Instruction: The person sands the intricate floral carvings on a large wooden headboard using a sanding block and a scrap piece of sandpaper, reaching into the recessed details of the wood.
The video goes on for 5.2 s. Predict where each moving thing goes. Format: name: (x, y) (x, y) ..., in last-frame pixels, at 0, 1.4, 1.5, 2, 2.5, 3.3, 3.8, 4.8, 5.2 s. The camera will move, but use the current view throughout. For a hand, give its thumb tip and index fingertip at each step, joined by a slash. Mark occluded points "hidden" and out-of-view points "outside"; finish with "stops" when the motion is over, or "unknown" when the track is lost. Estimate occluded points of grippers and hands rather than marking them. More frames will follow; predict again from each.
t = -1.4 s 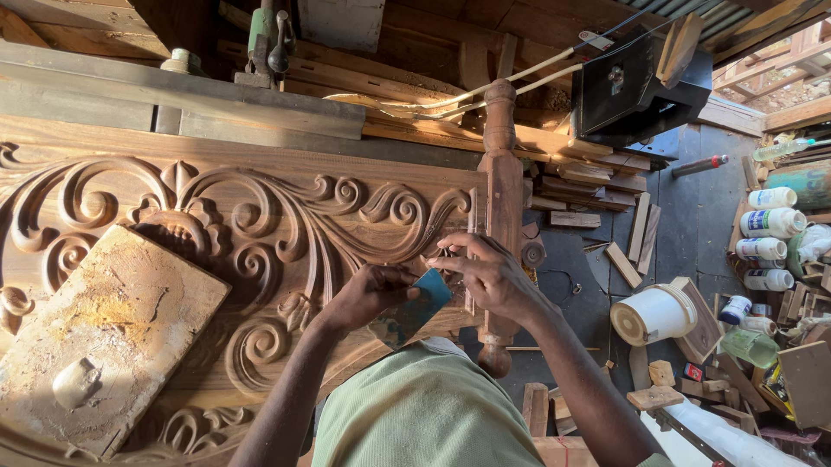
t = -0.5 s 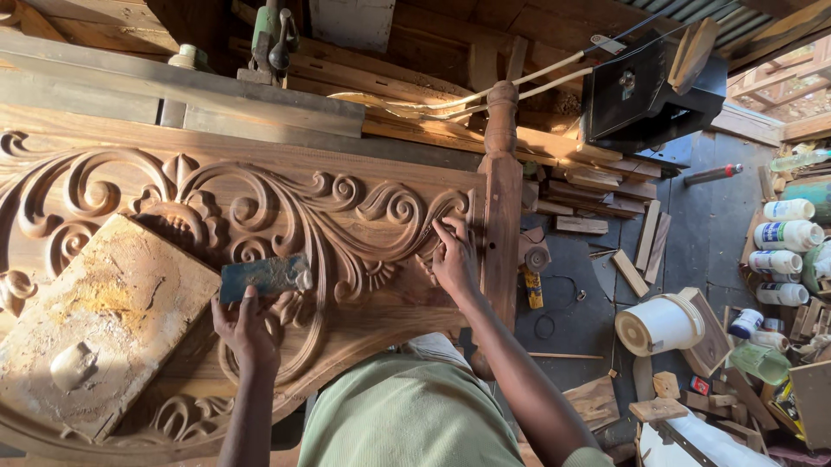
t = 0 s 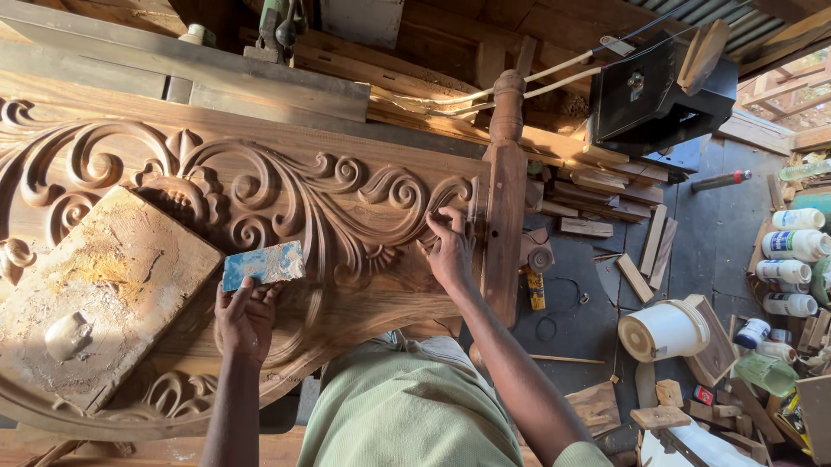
blue metal putty scraper: (264, 266) (346, 275) (348, 273) (342, 262) (247, 241) (230, 215) (238, 207) (249, 202) (251, 199)
left hand: (248, 280)/(240, 276) (328, 272)/(328, 275) (328, 274)/(329, 271) (318, 267)/(321, 267) (247, 257)/(238, 253) (246, 247)/(252, 246) (248, 230)/(251, 228) (257, 227)/(261, 233) (259, 223)/(261, 237)
right hand: (440, 243)/(426, 217) (416, 306)/(388, 291) (411, 303)/(385, 289) (425, 291)/(402, 292) (452, 229)/(430, 215) (444, 227)/(425, 203) (445, 237)/(437, 198) (434, 245)/(423, 212) (444, 221)/(424, 209)

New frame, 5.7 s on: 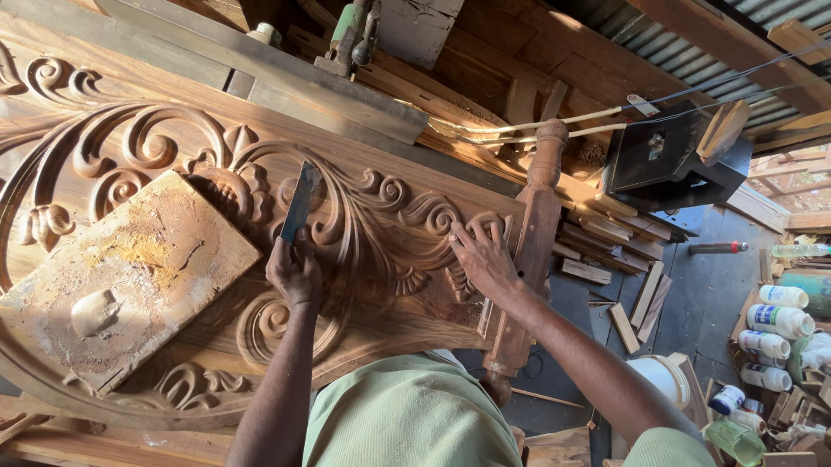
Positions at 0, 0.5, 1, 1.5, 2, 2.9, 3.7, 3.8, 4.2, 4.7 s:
right hand: (470, 247)/(457, 238) (475, 254)/(450, 241) (469, 266)/(443, 254) (461, 261)/(444, 238) (476, 253)/(460, 228) (455, 262)/(460, 224) (443, 261)/(438, 242) (445, 257)/(433, 241) (454, 269)/(444, 239) (443, 265)/(433, 239)

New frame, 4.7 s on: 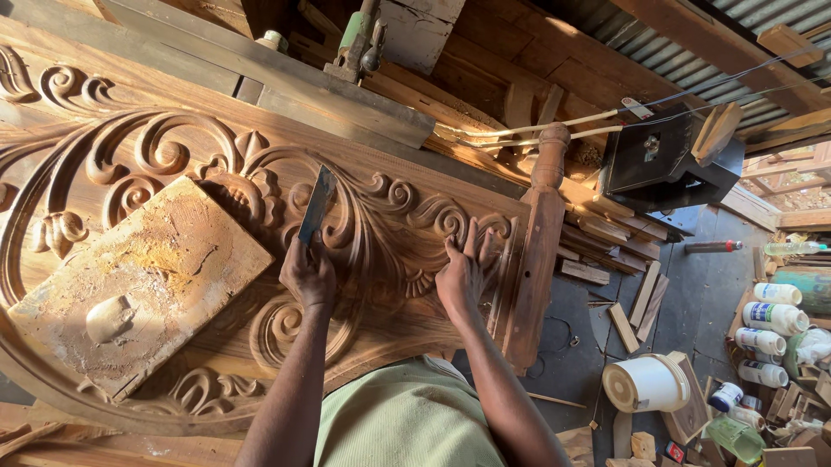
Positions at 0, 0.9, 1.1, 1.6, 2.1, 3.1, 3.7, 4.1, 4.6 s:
blue metal putty scraper: (318, 206) (315, 206) (316, 208) (392, 295) (393, 322) (295, 339) (265, 316) (271, 308) (262, 306)
left hand: (315, 234)/(312, 240) (315, 234)/(313, 240) (314, 237)/(314, 243) (371, 321)/(378, 333) (372, 352)/(378, 360) (285, 380)/(290, 395) (251, 350)/(251, 365) (254, 342)/(257, 322) (247, 339)/(247, 324)
right hand: (454, 266)/(443, 241) (445, 270)/(427, 248) (449, 265)/(442, 244) (457, 315)/(449, 285) (454, 346)/(445, 323) (406, 410)/(417, 374) (399, 362)/(414, 333) (438, 280)/(457, 248) (427, 277)/(451, 245)

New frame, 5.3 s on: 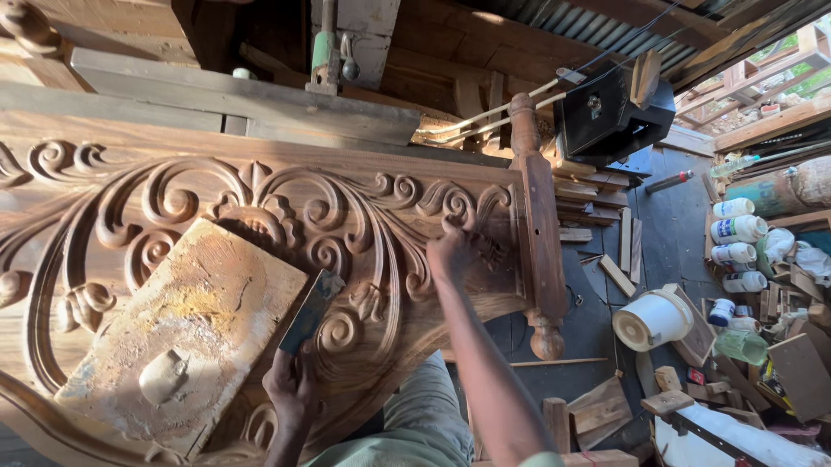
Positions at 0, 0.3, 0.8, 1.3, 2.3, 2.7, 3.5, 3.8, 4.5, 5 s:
blue metal putty scraper: (312, 311) (315, 311) (316, 311) (316, 312) (319, 313) (318, 312) (318, 315) (322, 317) (238, 358) (227, 400)
left hand: (306, 346)/(303, 332) (308, 347)/(306, 335) (309, 345)/(307, 333) (311, 347)/(309, 335) (313, 347)/(312, 341) (313, 346)/(313, 345) (313, 349)/(313, 350) (313, 347)/(316, 357) (266, 388)/(281, 377) (252, 434)/(273, 425)
right hand: (440, 244)/(440, 217) (460, 248)/(466, 222) (452, 248)/(449, 222) (458, 245)/(463, 214) (466, 234)/(451, 215) (464, 243)/(453, 217) (473, 239)/(448, 224) (462, 244)/(438, 235) (313, 330)/(270, 316) (262, 359)/(212, 354)

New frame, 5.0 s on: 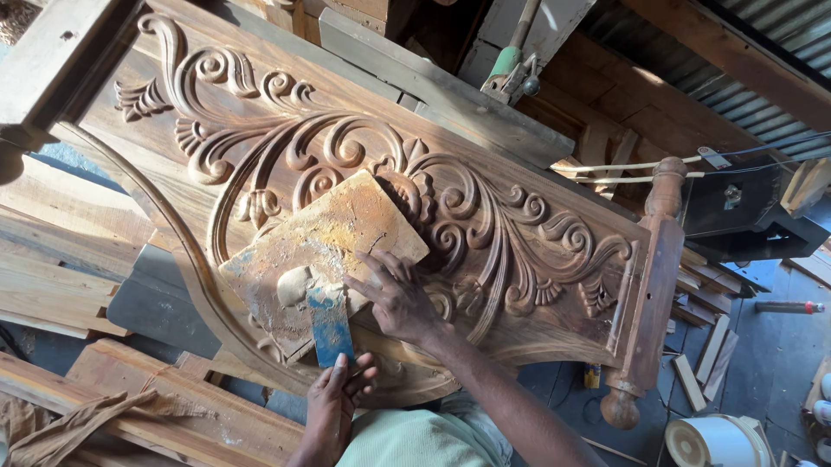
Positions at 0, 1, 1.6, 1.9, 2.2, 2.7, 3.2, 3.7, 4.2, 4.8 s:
left hand: (338, 362)/(355, 363) (369, 373)/(382, 381) (469, 280)/(471, 257) (480, 264)/(484, 241) (489, 270)/(485, 246) (489, 274)/(485, 247) stops
right hand: (377, 302)/(346, 280) (579, 284)/(574, 266) (579, 278)/(567, 251) (581, 276)/(573, 250) (577, 279)/(568, 250) (581, 273)/(569, 252) (558, 279)/(566, 257) (557, 274)/(560, 249) (563, 283)/(550, 252) (566, 283)/(550, 257)

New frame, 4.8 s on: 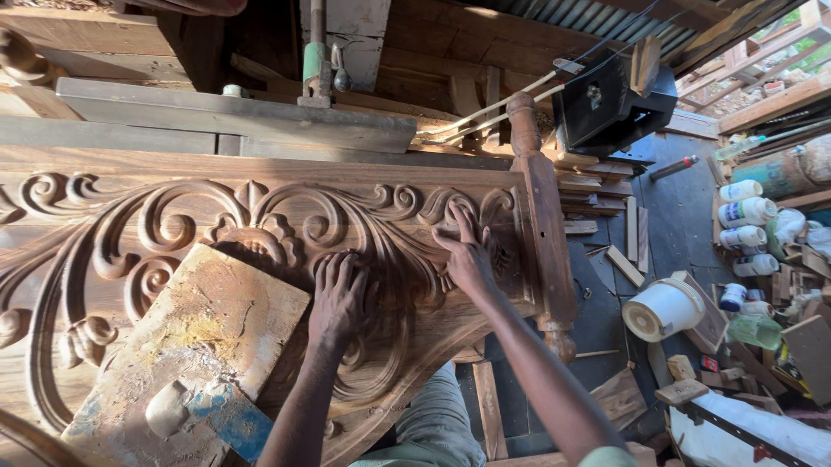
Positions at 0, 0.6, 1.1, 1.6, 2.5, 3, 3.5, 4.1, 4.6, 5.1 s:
blue metal putty scraper: (230, 416) (230, 416) (230, 416) (230, 416) (233, 402) (228, 419) (309, 378) (479, 224) (464, 223) (464, 219)
left hand: (375, 283)/(364, 265) (373, 280)/(364, 262) (375, 293)/(377, 277) (250, 461)/outside (241, 459)/outside (227, 454)/outside (231, 450)/outside (344, 355)/(331, 337) (343, 348)/(330, 328) (341, 348)/(328, 328)
right hand: (460, 252)/(435, 235) (451, 247)/(427, 231) (458, 273)/(445, 256) (361, 381)/(346, 370) (256, 443)/(216, 440) (260, 445)/(234, 437) (304, 375)/(317, 355) (480, 227)/(488, 230) (465, 227)/(471, 227) (461, 226)/(472, 231)

